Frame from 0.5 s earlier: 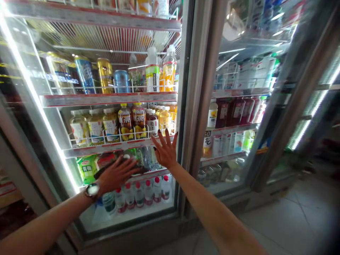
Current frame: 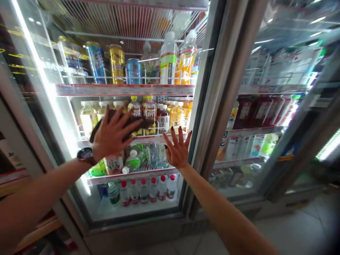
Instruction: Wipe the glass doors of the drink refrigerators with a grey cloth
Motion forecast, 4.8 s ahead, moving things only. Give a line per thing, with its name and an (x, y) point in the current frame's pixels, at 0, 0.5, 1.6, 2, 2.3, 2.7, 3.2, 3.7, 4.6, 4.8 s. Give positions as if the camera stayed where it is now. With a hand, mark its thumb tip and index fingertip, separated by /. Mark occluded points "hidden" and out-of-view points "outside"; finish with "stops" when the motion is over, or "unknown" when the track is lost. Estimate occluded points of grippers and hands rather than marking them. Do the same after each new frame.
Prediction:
dark grey cloth: (119, 125) (107, 126) (107, 190) (92, 140) (109, 193) (108, 96) (112, 86) (136, 146) (136, 47) (123, 109)
left hand: (133, 140)/(139, 124) (119, 143)/(126, 132) (112, 190)/(123, 187) (104, 151)/(105, 136) (111, 194)/(123, 191) (121, 114)/(122, 92) (116, 105)/(124, 88) (140, 151)/(149, 138) (78, 98)/(65, 67) (78, 99)/(64, 68)
right hand: (165, 146)/(163, 134) (166, 149)/(162, 136) (166, 150)/(164, 138) (166, 150)/(164, 139) (166, 150)/(164, 139) (166, 150)/(164, 138) (166, 150)/(162, 138) (158, 149)/(164, 133) (124, 79)/(125, 64) (121, 126)/(124, 120)

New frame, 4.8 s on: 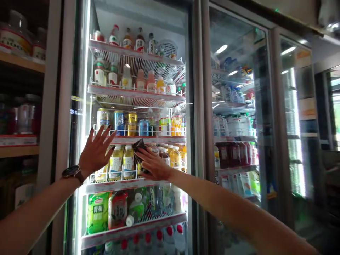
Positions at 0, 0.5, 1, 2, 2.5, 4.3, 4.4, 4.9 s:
dark grey cloth: (142, 154) (138, 121) (166, 102) (133, 165) (153, 161) (172, 63) (153, 73) (164, 21)
left hand: (113, 147)/(117, 131) (111, 147)/(114, 131) (111, 148)/(115, 131) (112, 148)/(117, 133) (127, 166)/(134, 151) unknown
right hand: (140, 168)/(142, 163) (135, 131)/(130, 115) (157, 106)/(157, 90) (146, 172)/(131, 166) (156, 178)/(148, 163) (160, 78)/(163, 57) (148, 82)/(147, 63) (154, 31)/(157, 16)

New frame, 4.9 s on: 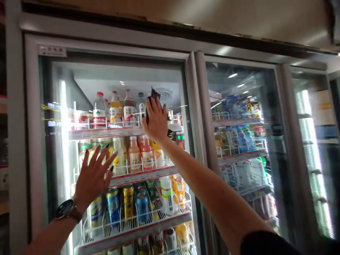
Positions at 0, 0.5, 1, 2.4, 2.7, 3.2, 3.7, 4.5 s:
dark grey cloth: (155, 108) (160, 114) (90, 154) (139, 167) (106, 209) (146, 209) (149, 160) (156, 198)
left hand: (112, 170)/(116, 154) (108, 173)/(115, 158) (103, 176)/(90, 155) (145, 184)/(151, 169) (108, 226)/(124, 218) (148, 228)/(161, 216) (161, 178)/(168, 161) (161, 220)/(172, 206)
right hand: (145, 121)/(146, 103) (156, 130)/(148, 114) (90, 175)/(82, 153) (174, 160)/(173, 141) (175, 173)/(177, 153) (181, 190)/(185, 173) (178, 189)/(181, 172) (184, 190)/(186, 174)

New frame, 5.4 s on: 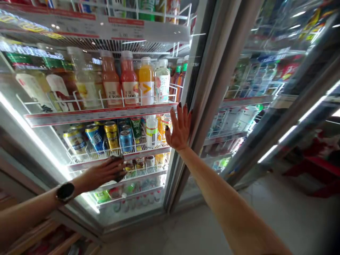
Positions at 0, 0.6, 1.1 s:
dark grey cloth: (115, 169) (114, 180) (73, 142)
left hand: (114, 175)/(126, 172) (118, 186)/(128, 179) (97, 152)/(91, 137)

